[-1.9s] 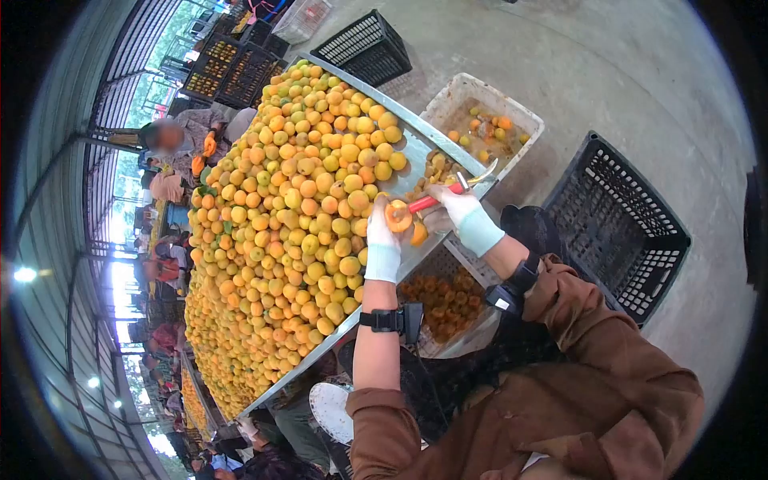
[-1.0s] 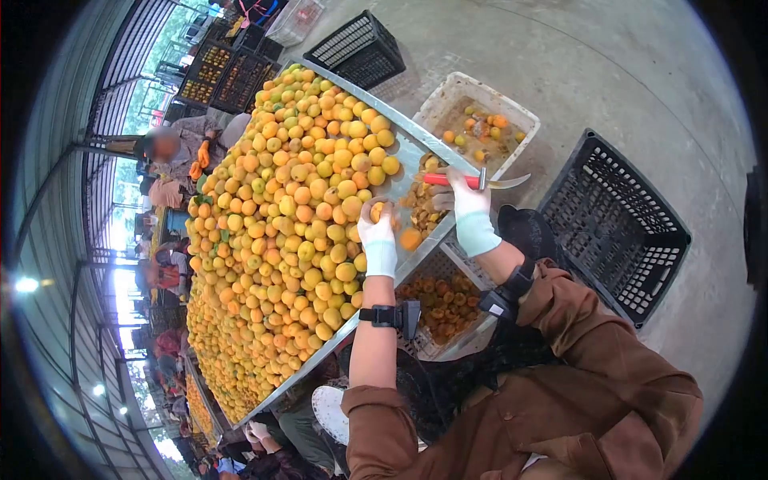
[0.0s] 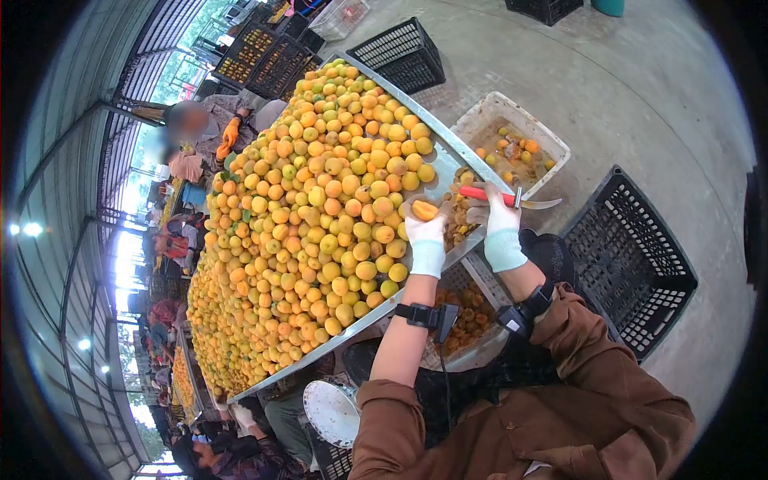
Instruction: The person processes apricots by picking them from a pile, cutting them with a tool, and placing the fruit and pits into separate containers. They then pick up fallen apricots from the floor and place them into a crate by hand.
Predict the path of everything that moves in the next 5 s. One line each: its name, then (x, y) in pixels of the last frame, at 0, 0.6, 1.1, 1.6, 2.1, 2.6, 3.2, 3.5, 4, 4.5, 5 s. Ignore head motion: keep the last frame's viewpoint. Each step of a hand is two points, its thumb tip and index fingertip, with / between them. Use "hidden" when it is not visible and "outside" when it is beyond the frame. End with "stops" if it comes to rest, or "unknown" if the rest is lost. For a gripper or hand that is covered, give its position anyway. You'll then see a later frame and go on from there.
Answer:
red-handled pitting knife: (504, 199) (489, 200) (508, 196) (501, 197) (489, 202) (496, 192) (483, 187) (456, 204) (429, 311) (427, 364) (419, 371)
apricot half: (424, 210) (408, 216) (410, 230) (418, 242) (408, 303) hidden hidden hidden hidden hidden hidden
apricot half: (439, 247) (439, 247) (439, 247) (437, 243) (425, 293) hidden hidden hidden hidden hidden hidden
orange apricot: hidden hidden hidden hidden hidden hidden (375, 174) (369, 195) (377, 295) (378, 355) (372, 363)
left hand: (448, 206)/(424, 198) (428, 203)/(407, 201) (406, 217)/(407, 211) (449, 249)/(421, 252) (428, 310)/(420, 287) (384, 207)/(380, 202) (395, 181)/(381, 173) (370, 203)/(366, 189) (349, 301)/(383, 284) (393, 365)/(372, 343) (385, 372)/(363, 352)
right hand: (490, 184)/(477, 186) (479, 187)/(459, 186) (498, 182)/(488, 180) (483, 185)/(473, 188) (490, 183)/(479, 189) (483, 186)/(482, 201) (470, 193)/(469, 203) (442, 209)/(446, 215) (421, 323)/(423, 306) (422, 376)/(430, 369) (415, 384)/(425, 378)

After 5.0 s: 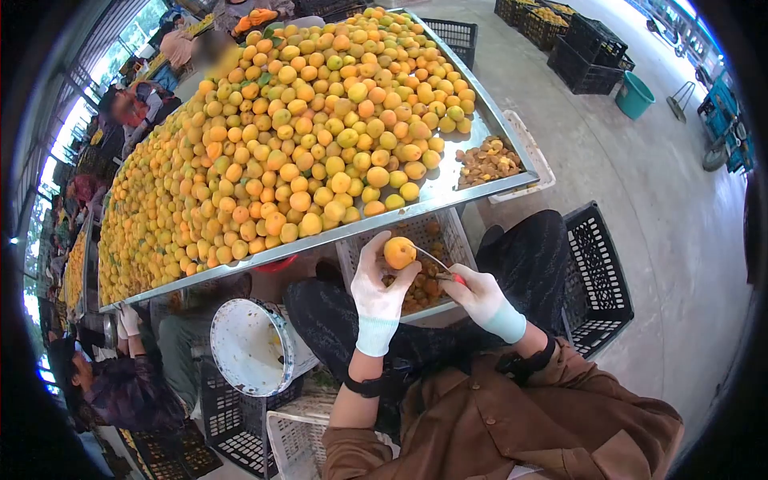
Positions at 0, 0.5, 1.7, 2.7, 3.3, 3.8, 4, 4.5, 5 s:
red-handled pitting knife: (451, 274) (485, 230) (465, 215) (465, 215) (472, 213) (504, 155) (485, 162) (487, 171) (484, 176)
orange apricot: (400, 252) (419, 242) (433, 222) (439, 213) (436, 209) (420, 170) (429, 156) (457, 145) (456, 145)
left hand: (416, 264)/(390, 237) (432, 254)/(415, 231) (444, 242)/(424, 204) (444, 233)/(433, 191) (442, 223)/(427, 188) (398, 163)/(426, 166) (430, 157)/(421, 152) (470, 160)/(450, 136) (470, 161)/(448, 136)
right hand: (445, 287)/(451, 286) (482, 219)/(465, 239) (475, 226)/(470, 222) (471, 211)/(465, 244) (478, 206)/(481, 236) (503, 158)/(500, 164) (483, 170)/(485, 170) (487, 181)/(496, 185) (484, 183)/(491, 186)

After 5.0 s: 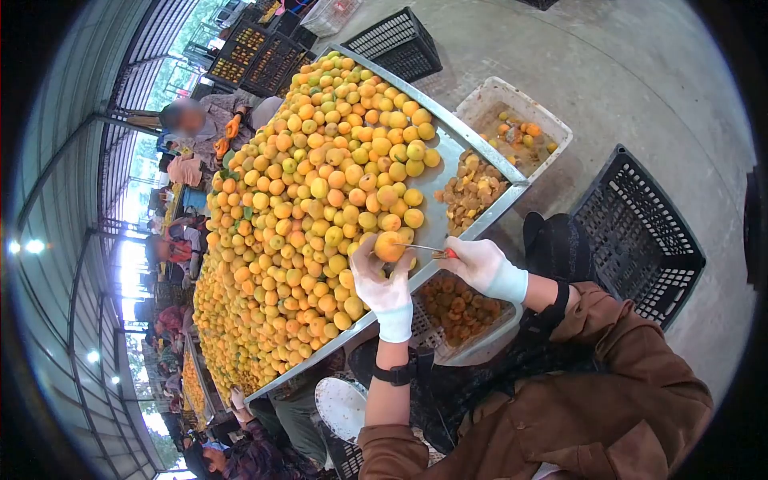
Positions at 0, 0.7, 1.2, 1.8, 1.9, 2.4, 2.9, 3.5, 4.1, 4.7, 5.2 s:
red-handled pitting knife: (440, 251) (439, 260) (438, 258) (439, 251) (439, 251) (441, 253) (441, 257) (435, 253) (465, 221) (465, 240) (465, 249)
orange apricot: (390, 246) (407, 250) (414, 250) (418, 245) (418, 244) (420, 245) (419, 247) (417, 247) (406, 252) (412, 261) (411, 260)
apricot half: hidden hidden hidden hidden hidden hidden hidden (427, 234) (434, 220) stops
left hand: (412, 253)/(378, 240) (411, 254)/(399, 247) (400, 250)/(420, 248) (422, 248)/(419, 242) (415, 248)/(422, 245) (403, 248)/(418, 238) (412, 248)/(419, 241) (413, 244)/(417, 241) (384, 247)/(404, 230) (392, 245)/(416, 243) (393, 248)/(414, 249)
right hand: (440, 263)/(454, 255) (436, 272)/(451, 264) (435, 269)/(448, 262) (437, 264)/(451, 259) (436, 265)/(451, 260) (439, 265)/(453, 260) (436, 266)/(452, 260) (438, 263)/(440, 272) (455, 226)/(454, 244) (454, 237)/(453, 239) (451, 250)/(446, 249)

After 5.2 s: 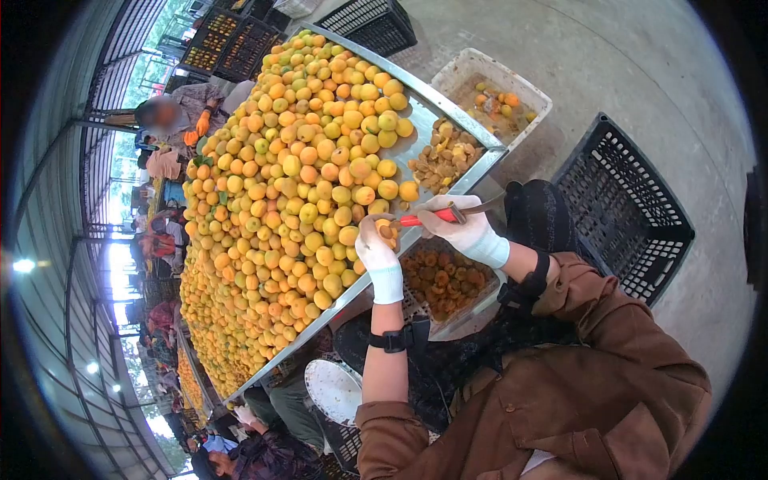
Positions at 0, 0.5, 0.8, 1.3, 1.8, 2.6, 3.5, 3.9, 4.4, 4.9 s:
red-handled pitting knife: (439, 216) (441, 200) (442, 191) (482, 159) (480, 161) (479, 160) (478, 161) (484, 149) (492, 140) (491, 136)
orange apricot: (385, 232) (388, 233) (391, 214) (393, 180) (391, 192) (387, 212) (386, 244) hidden hidden hidden
apricot half: (408, 191) (408, 191) (408, 191) (408, 191) (408, 191) (408, 191) (405, 242) hidden hidden hidden
left hand: (365, 220)/(388, 220) (369, 216)/(392, 221) (371, 199)/(391, 203) (407, 169)/(400, 168) (423, 194)/(402, 189) (403, 206)/(395, 200) (405, 245)/(403, 232) (404, 231)/(397, 217) (420, 175)/(416, 169) (441, 152)/(428, 135)
right hand: (423, 217)/(419, 217) (427, 196)/(421, 200) (428, 187)/(423, 187) (464, 147)/(460, 147) (465, 148)/(460, 148) (465, 150)/(457, 149) (454, 161)/(453, 157) (473, 145)/(469, 156) (482, 139)/(476, 152) (479, 137)/(474, 151)

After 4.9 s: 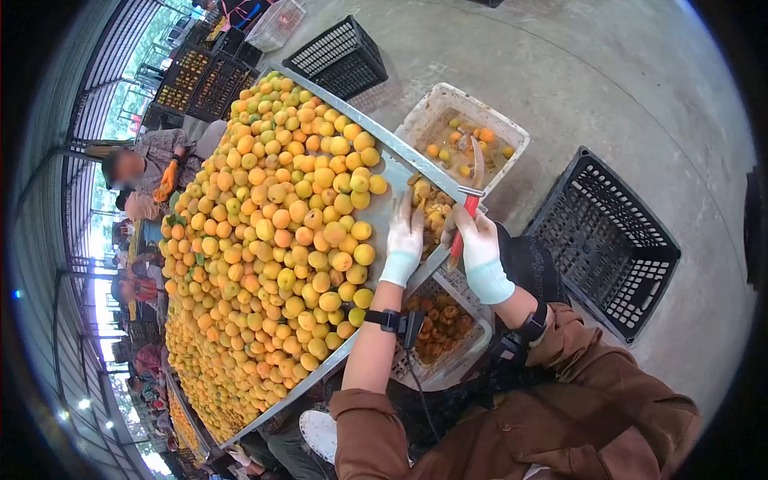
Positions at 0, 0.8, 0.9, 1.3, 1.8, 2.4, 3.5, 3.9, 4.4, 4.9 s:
red-handled pitting knife: (470, 206) (473, 205) (474, 206) (476, 204) (455, 213) (428, 240) (424, 272) (416, 290) (333, 343) (305, 346)
handful of apricot pits: (422, 216) (423, 212) (423, 213) (402, 212) (356, 263) outside hidden hidden hidden hidden
left hand: (418, 214)/(402, 196) (441, 228)/(432, 192) (439, 228)/(427, 193) (421, 212)/(412, 197) (337, 246)/(344, 232) outside outside (471, 476)/(470, 472) (461, 455)/(462, 456) (461, 439)/(459, 440)
right hand: (458, 209)/(453, 223) (462, 205)/(456, 219) (462, 206)/(456, 219) (463, 204)/(459, 219) (450, 210)/(445, 220) (411, 237)/(410, 234) (408, 282)/(407, 266) (398, 300)/(393, 282) (329, 342)/(329, 330) (315, 346)/(311, 331)

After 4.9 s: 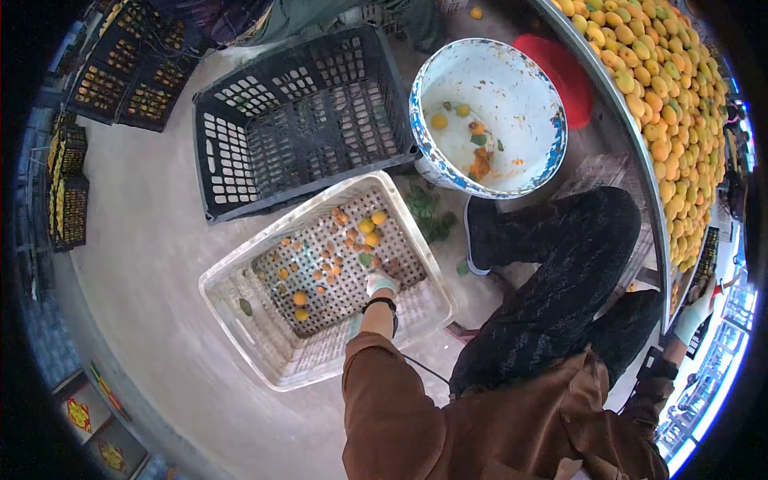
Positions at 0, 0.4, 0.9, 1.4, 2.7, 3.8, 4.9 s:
red-handled pitting knife: (716, 289) (715, 284) (712, 287) (709, 298) (709, 296) (709, 282) (718, 271)
pair of yellow-green apricots: (384, 278) (377, 274) (365, 267) (356, 268) (307, 203) (354, 113) (354, 113)
handful of yellow apricots: (372, 227) (372, 227) (372, 227) (372, 227) (372, 227) (372, 227) (344, 180)
left hand: (398, 280)/(381, 270) (407, 285)/(395, 280) (370, 277)/(360, 256) (356, 283)/(350, 260) (297, 190)/(312, 192) (375, 251)/(355, 229) (348, 179)/(333, 158)
right hand: (709, 281)/(709, 273) (708, 278)/(707, 271) (708, 276)/(707, 268) (705, 289)/(706, 280) (706, 285)/(704, 277) (701, 271)/(698, 267) (709, 263)/(708, 254)

